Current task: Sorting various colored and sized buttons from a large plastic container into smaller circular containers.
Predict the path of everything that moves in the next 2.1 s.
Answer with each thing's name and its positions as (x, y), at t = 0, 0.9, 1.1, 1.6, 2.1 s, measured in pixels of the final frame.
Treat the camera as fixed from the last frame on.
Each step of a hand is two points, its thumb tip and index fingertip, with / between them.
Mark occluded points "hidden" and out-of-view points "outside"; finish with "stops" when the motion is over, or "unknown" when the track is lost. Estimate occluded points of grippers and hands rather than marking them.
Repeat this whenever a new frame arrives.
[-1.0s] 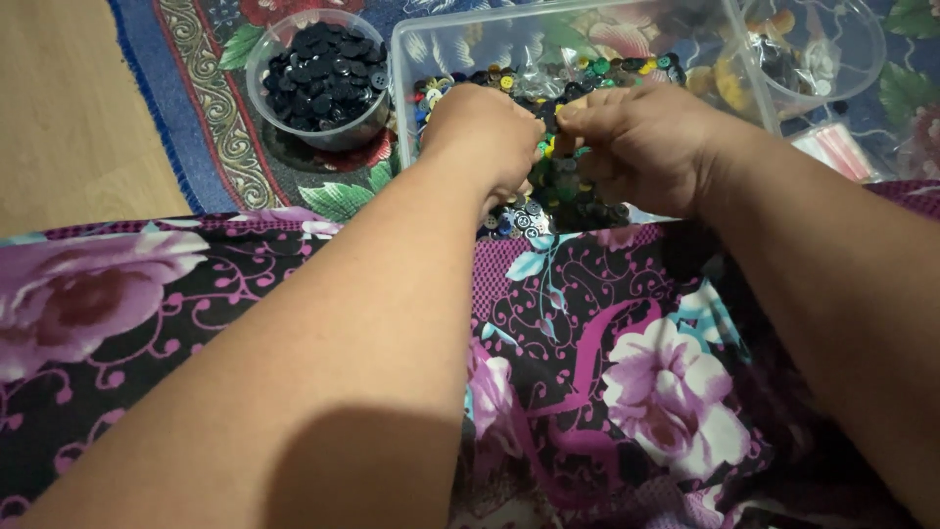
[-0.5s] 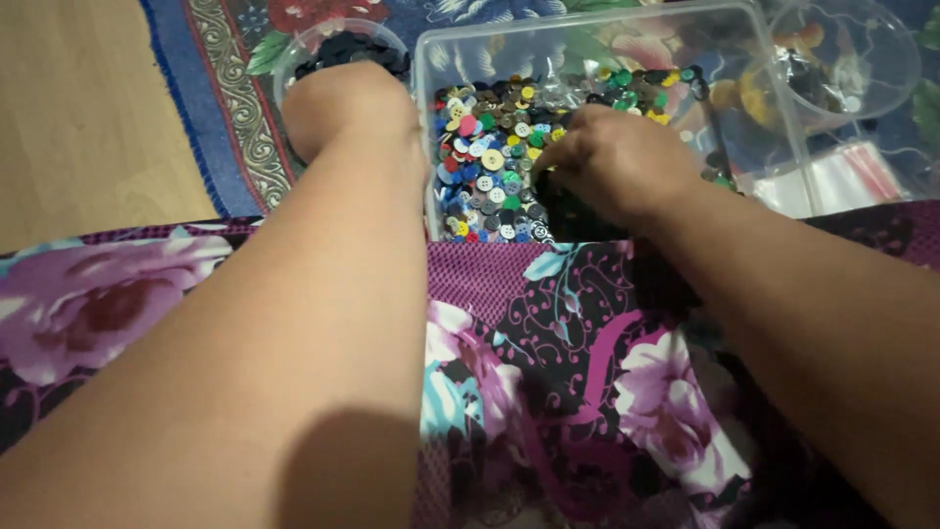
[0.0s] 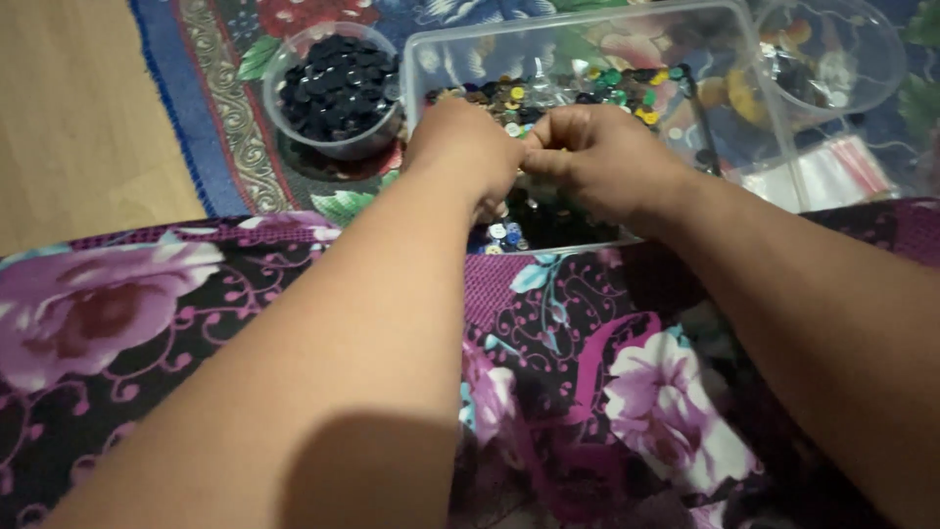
left hand: (504, 160)/(481, 180) (364, 65)/(389, 69) (432, 87)/(431, 111) (491, 130)/(497, 149) (513, 160)/(528, 168)
right hand: (531, 162)/(532, 167) (618, 144)/(594, 140) (619, 121)/(592, 95) (612, 115)/(585, 114) (578, 156)/(568, 138)

